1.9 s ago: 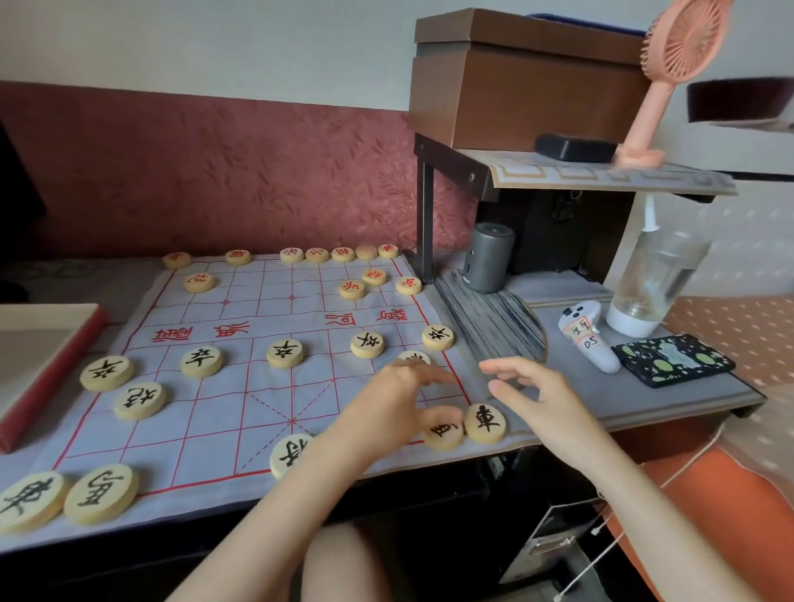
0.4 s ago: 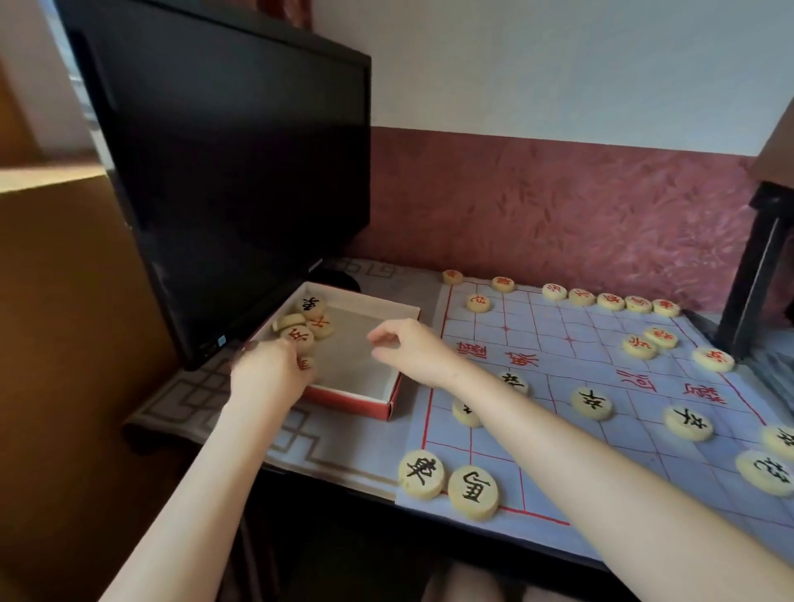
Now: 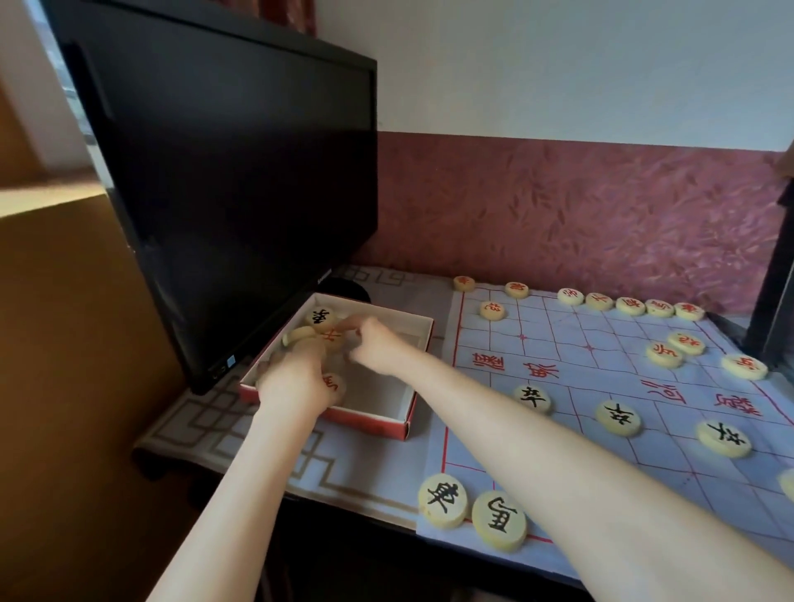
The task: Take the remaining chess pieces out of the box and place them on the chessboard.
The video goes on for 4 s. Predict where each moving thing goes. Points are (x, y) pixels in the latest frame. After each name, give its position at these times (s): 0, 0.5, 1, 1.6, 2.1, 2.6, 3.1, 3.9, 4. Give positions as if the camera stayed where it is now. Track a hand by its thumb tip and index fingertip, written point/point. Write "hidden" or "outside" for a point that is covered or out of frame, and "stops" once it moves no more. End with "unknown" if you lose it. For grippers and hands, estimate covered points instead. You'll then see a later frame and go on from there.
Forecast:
red horse chess piece: (330, 386) (328, 369) (420, 326) (505, 300) (498, 296) (497, 273) (493, 286) stops
red advisor chess piece: (333, 336) (340, 339) (455, 301) (554, 283) (542, 292) stops
left hand: (337, 377)/(317, 353) (339, 380)/(329, 340) (431, 337)/(421, 303) (517, 300)/(507, 281) (510, 303)/(502, 280) (505, 274)/(496, 256) (499, 283)/(487, 266) (397, 289)/(394, 275) (365, 305)/(365, 289)
right hand: (348, 353)/(334, 332) (340, 348)/(339, 336) (445, 317)/(448, 284) (544, 290)/(552, 272) (533, 297)/(543, 279) (548, 280)/(542, 266) (548, 282)/(544, 269) (462, 308)/(451, 289) (441, 314)/(428, 294)

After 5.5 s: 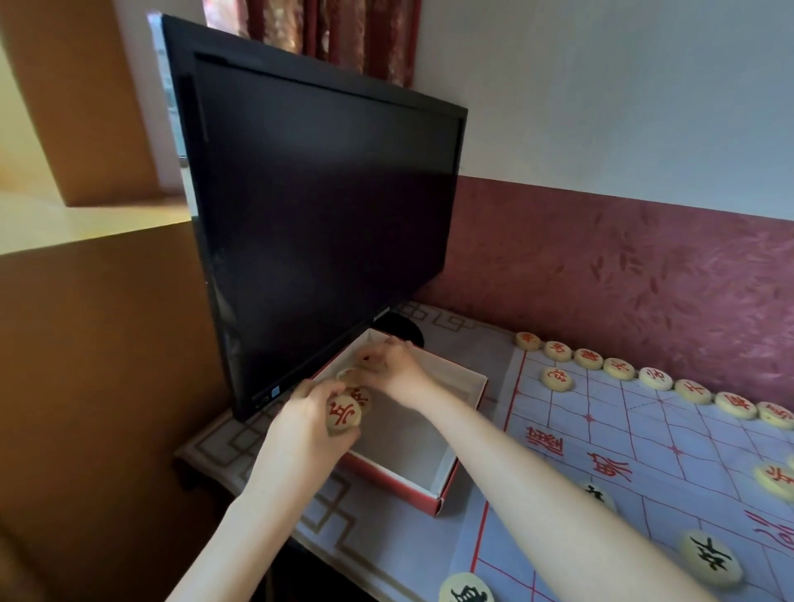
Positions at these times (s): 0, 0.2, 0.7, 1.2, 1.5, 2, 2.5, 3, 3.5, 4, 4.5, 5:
red soldier chess piece: (344, 412) (339, 416) (351, 412) (450, 388) (552, 395) (587, 404) (590, 410) stops
red soldier chess piece: (352, 377) (354, 378) (397, 370) (513, 373) (643, 402) (681, 438) (677, 445) stops
red soldier chess piece: hidden hidden (364, 410) (364, 410) (364, 410) (364, 410) (364, 410) (364, 410) (364, 406) (364, 403) (358, 394) (385, 383)
black elephant chess piece: (375, 360) (375, 360) (375, 360) (375, 360) (375, 360) (375, 360) (375, 360) (375, 360) (375, 360) (375, 360) (381, 368) (444, 359)
left hand: (359, 424)/(346, 375) (355, 429)/(340, 380) (365, 424)/(355, 380) (469, 400)/(456, 363) (572, 410)/(563, 375) (602, 415)/(596, 377) (605, 423)/(599, 389) (615, 420)/(598, 387) (409, 382)/(411, 357) (382, 411)/(367, 381) (373, 397)/(359, 359) (403, 394)/(393, 358)
right hand: (343, 372)/(352, 354) (338, 380)/(349, 357) (384, 392)/(388, 353) (500, 397)/(498, 355) (622, 424)/(627, 383) (657, 453)/(668, 422) (655, 456)/(664, 423) (654, 432)/(650, 400) (533, 390)/(522, 369) (454, 382)/(441, 361) (372, 380)/(369, 348) (436, 374)/(438, 339)

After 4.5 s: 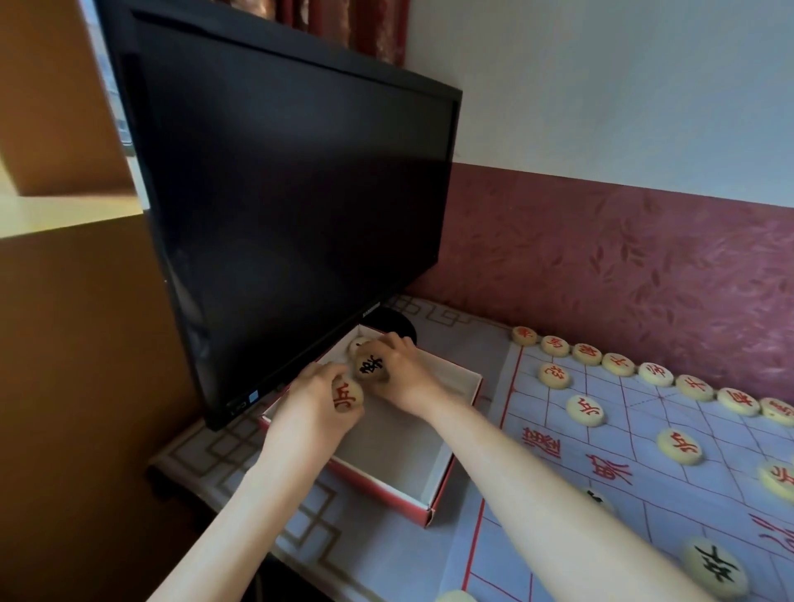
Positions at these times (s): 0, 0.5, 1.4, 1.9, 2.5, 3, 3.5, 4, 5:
red soldier chess piece: (345, 396) (373, 385) (461, 371) (502, 365) (512, 383) stops
black elephant chess piece: (371, 366) (437, 357) (560, 372) (579, 373) (611, 392) (619, 475) outside outside outside
left hand: (361, 399)/(347, 358) (393, 395)/(382, 358) (474, 384)/(464, 347) (514, 377)/(504, 341) (525, 387)/(509, 361) (544, 388)/(537, 372) (532, 445)/(536, 418) (439, 444)/(452, 425) (353, 433)/(364, 387)
right hand: (361, 379)/(358, 346) (429, 373)/(430, 336) (552, 389)/(555, 345) (572, 387)/(575, 348) (603, 403)/(608, 367) (618, 503)/(605, 440) outside outside (483, 448)/(461, 425)

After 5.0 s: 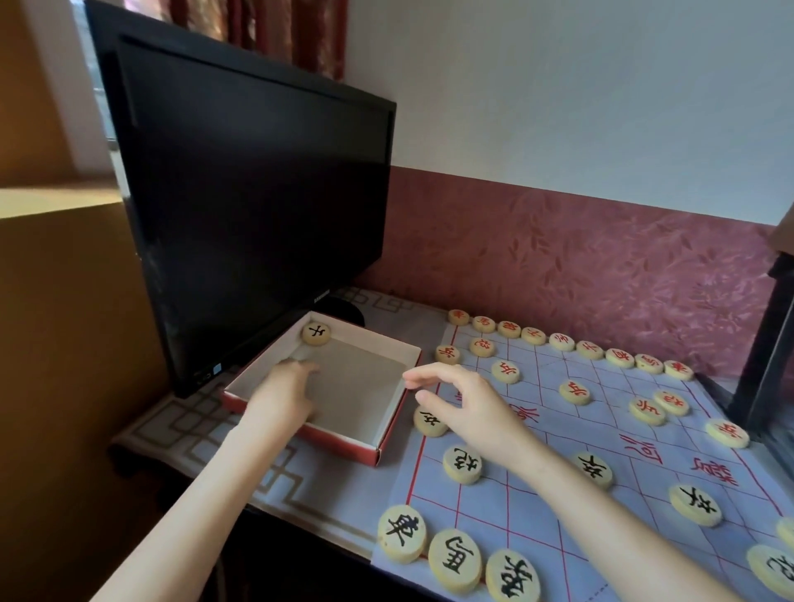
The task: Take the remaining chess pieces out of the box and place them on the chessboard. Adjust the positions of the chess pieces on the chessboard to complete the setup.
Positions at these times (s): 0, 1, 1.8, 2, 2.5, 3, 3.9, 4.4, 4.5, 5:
black advisor chess piece: (316, 333) (311, 342) (416, 357) (477, 401) (593, 598) outside stops
black elephant chess piece: hidden (324, 402) (372, 385) (413, 390) (504, 446) (531, 471) outside outside stops
left hand: (310, 401)/(319, 362) (336, 420)/(328, 382) (388, 403)/(378, 367) (430, 404)/(418, 369) (526, 468)/(513, 420) (549, 500)/(539, 445) outside outside outside outside/(700, 566)
right hand: (418, 392)/(401, 376) (312, 349)/(310, 325) (410, 374)/(408, 346) (471, 420)/(467, 386) outside/(578, 571) outside/(553, 561) outside outside outside outside/(746, 587)

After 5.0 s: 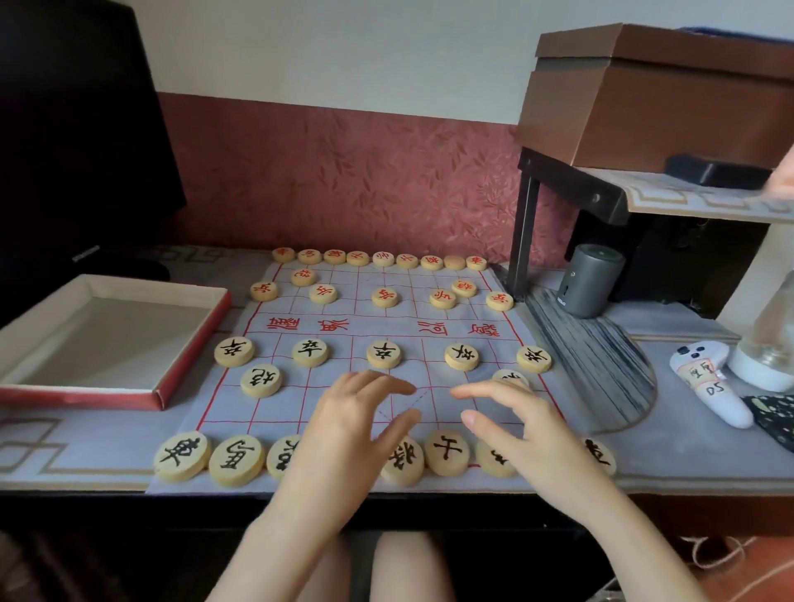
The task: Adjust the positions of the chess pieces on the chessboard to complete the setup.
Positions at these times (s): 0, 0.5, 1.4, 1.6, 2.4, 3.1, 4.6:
left hand: (428, 414)/(421, 391) (190, 452)/(193, 418) (188, 477)/(186, 425) (184, 483)/(183, 424) (181, 485)/(184, 427) (183, 490)/(185, 427) (313, 479)/(298, 436)
right hand: (461, 415)/(445, 393) (242, 441)/(237, 406) (166, 499)/(220, 418) (198, 493)/(212, 426) (185, 495)/(228, 444) (198, 488)/(229, 444) (325, 496)/(330, 448)

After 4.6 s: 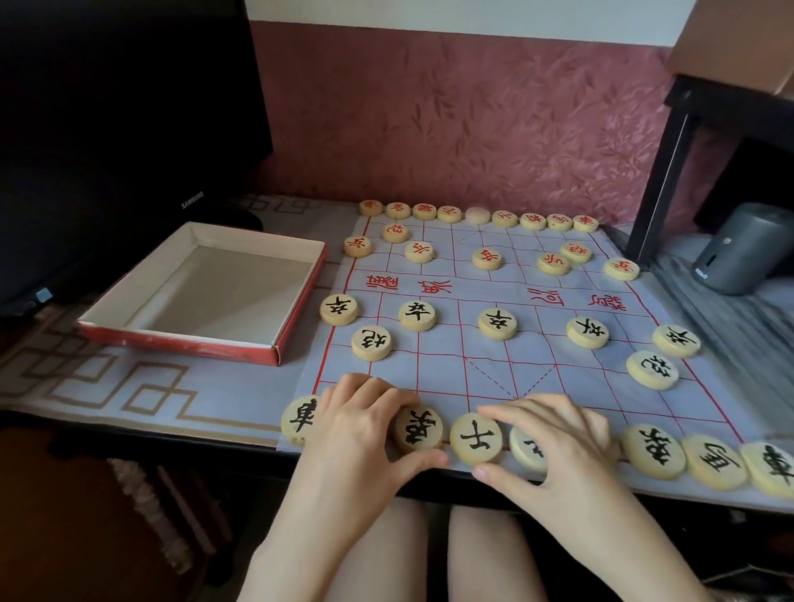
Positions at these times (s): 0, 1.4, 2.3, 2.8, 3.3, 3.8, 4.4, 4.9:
left hand: (457, 460)/(425, 408) (446, 457)/(425, 402) (435, 463)/(430, 392) (436, 465)/(427, 397) (461, 458)/(452, 386) (548, 465)/(557, 410) (577, 466)/(557, 397) (581, 465)/(544, 413)
right hand: (470, 479)/(464, 426) (467, 466)/(466, 412) (461, 465)/(462, 418) (460, 467)/(462, 415) (519, 464)/(516, 400) (597, 484)/(570, 429) (597, 471)/(583, 409) (572, 468)/(569, 420)

